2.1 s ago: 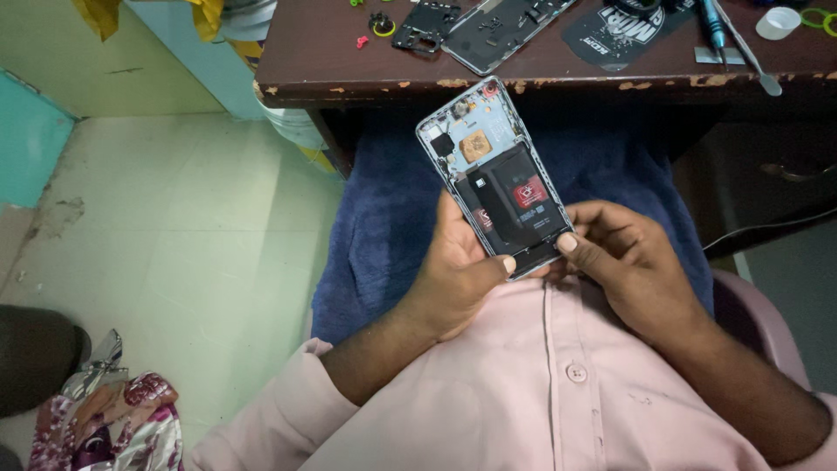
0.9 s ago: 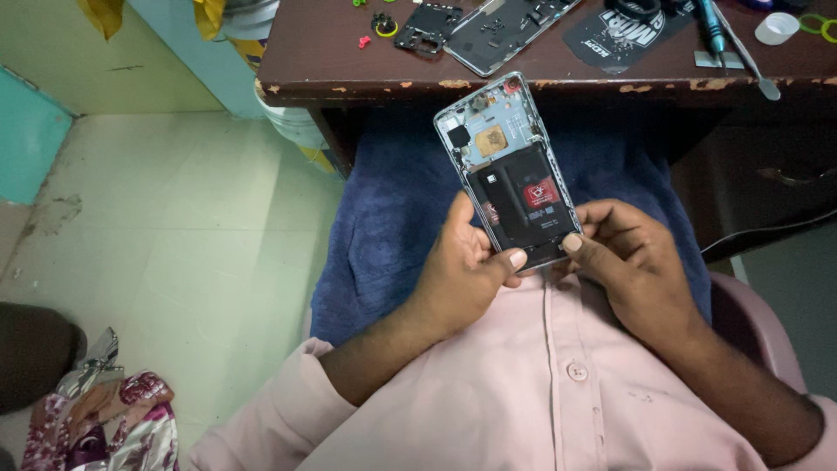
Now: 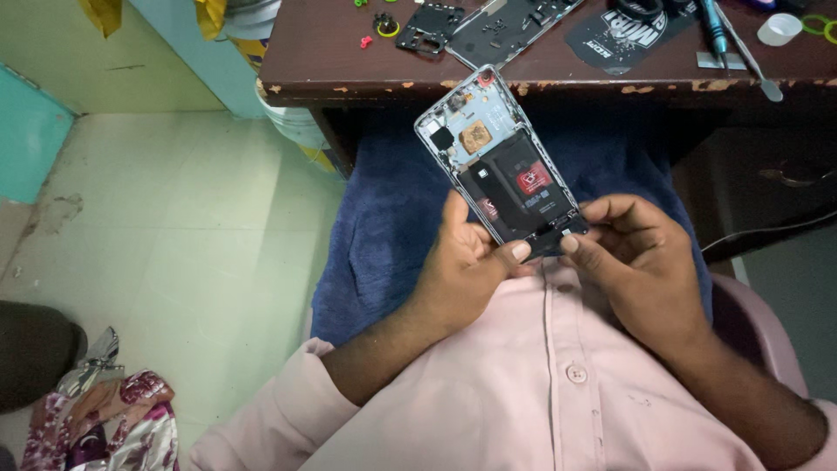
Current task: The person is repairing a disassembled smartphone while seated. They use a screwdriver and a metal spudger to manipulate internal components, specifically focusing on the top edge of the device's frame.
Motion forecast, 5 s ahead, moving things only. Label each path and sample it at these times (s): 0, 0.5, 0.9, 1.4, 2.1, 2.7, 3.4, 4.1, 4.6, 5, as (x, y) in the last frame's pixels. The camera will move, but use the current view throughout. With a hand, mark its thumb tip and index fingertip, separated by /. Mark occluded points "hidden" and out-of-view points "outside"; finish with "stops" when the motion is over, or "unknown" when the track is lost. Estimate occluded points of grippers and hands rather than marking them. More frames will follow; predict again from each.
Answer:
opened smartphone frame with battery: (500, 165) (501, 172) (505, 180) (512, 190) (517, 204) (518, 210) (511, 207) (516, 200) (494, 189) (479, 168)
small black speaker module: (549, 241) (547, 239) (544, 244) (552, 246) (554, 233) (548, 234) (560, 238) (553, 237) (566, 244) (552, 249)
left hand: (522, 246)/(492, 172) (515, 242)/(493, 179) (509, 232)/(502, 185) (510, 230)/(511, 197) (526, 235)/(536, 240) (527, 237)/(536, 247) (523, 234)/(530, 241) (525, 238)/(532, 239) (501, 223)/(524, 220) (500, 244)/(513, 198)
right hand: (574, 243)/(581, 217) (555, 257)/(580, 214) (558, 249)/(581, 227) (569, 244)/(586, 243) (577, 240)/(581, 228) (548, 256)/(552, 237) (554, 21)/(545, 1) (583, 240)/(572, 233) (581, 260)/(594, 240) (564, 265)/(571, 234)

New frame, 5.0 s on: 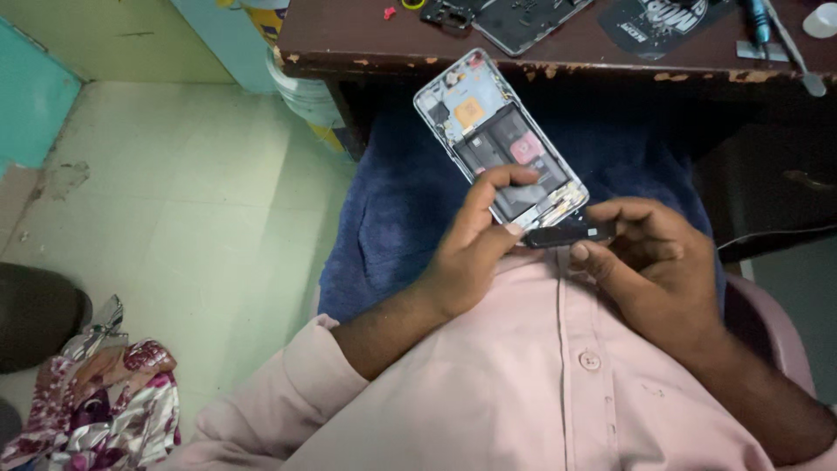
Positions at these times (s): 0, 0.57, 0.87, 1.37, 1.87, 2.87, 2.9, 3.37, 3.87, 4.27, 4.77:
opened smartphone frame with battery: (500, 145) (509, 148) (514, 151) (520, 153) (516, 155) (524, 157) stops
small black speaker module: (569, 233) (583, 229) (573, 232) (570, 234) (565, 233) (561, 238) (561, 238) (559, 238) (554, 243) stops
left hand: (517, 225)/(533, 178) (524, 255)/(552, 195) (530, 261)/(560, 194) (527, 264)/(564, 201) (534, 267)/(559, 189) (537, 262)/(566, 194) (537, 262)/(565, 194) (535, 264)/(560, 193) (529, 241)/(556, 197) (528, 248)/(558, 197) (532, 252)/(562, 201)
right hand: (580, 250)/(590, 218) (602, 229)/(603, 207) (594, 237)/(604, 202) (585, 236)/(599, 210) (589, 235)/(599, 210) (579, 237)/(593, 217) (579, 237)/(592, 216) (579, 236)/(589, 211) (576, 241)/(589, 215) (572, 241)/(575, 213) (581, 235)/(562, 226)

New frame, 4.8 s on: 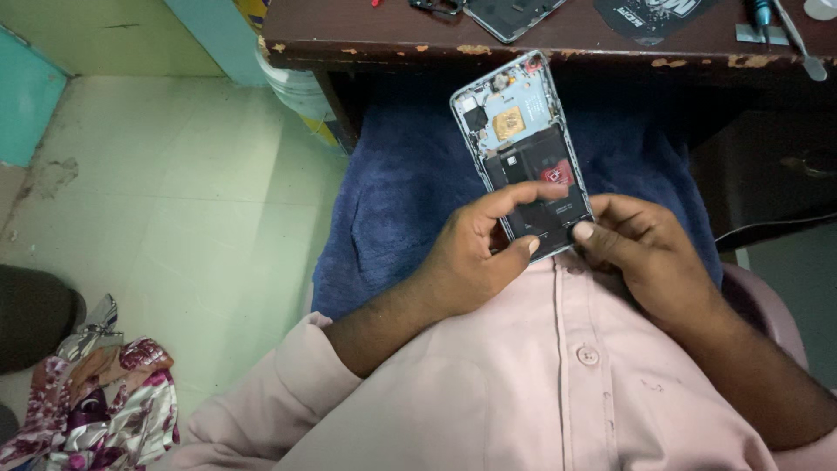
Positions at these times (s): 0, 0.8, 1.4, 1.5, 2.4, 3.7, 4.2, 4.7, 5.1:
opened smartphone frame with battery: (522, 154) (523, 154) (526, 156) (526, 157) (568, 144) (552, 136) (566, 147) (523, 178) (498, 195)
small black speaker module: (556, 238) (561, 237) (563, 240) (563, 241) (574, 238) (573, 235) (575, 240) (560, 253) (550, 253)
left hand: (532, 246)/(563, 194) (533, 244)/(562, 189) (536, 247)/(566, 190) (537, 248)/(568, 193) (544, 239)/(558, 193) (555, 244)/(565, 238) (560, 254)/(568, 245) (567, 275)/(568, 239) (554, 268)/(554, 238)
right hand: (582, 229)/(562, 220) (606, 219)/(572, 218) (606, 222)/(576, 222) (603, 224)/(571, 224) (596, 224)/(576, 222) (611, 236)/(580, 234) (614, 232)/(592, 245) (598, 248)/(572, 251) (576, 270)/(558, 251)

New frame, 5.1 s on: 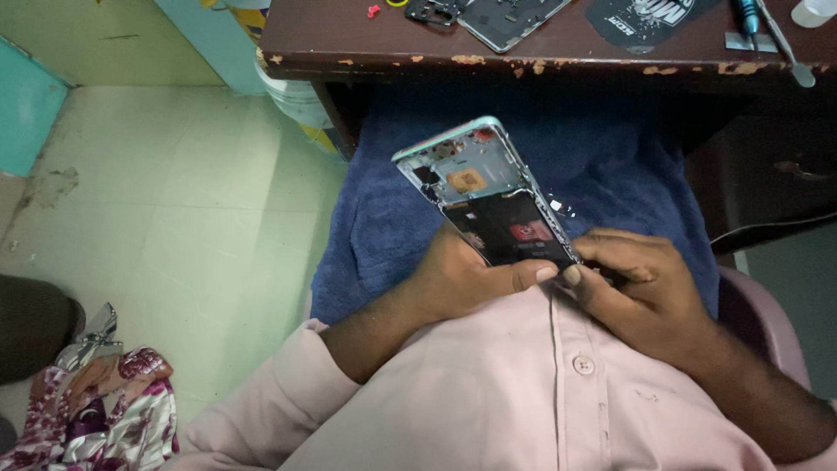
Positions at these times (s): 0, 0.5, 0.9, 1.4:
opened smartphone frame with battery: (490, 203) (502, 199) (503, 181) (503, 168)
small black speaker module: (543, 259) (536, 266) (540, 255) (536, 243)
left hand: (547, 274)/(546, 244) (549, 281)/(545, 241) (551, 260)/(546, 224) (539, 231)/(530, 170)
right hand: (569, 275)/(551, 257) (571, 275)/(553, 272) (571, 253)/(544, 253) (574, 123)/(570, 112)

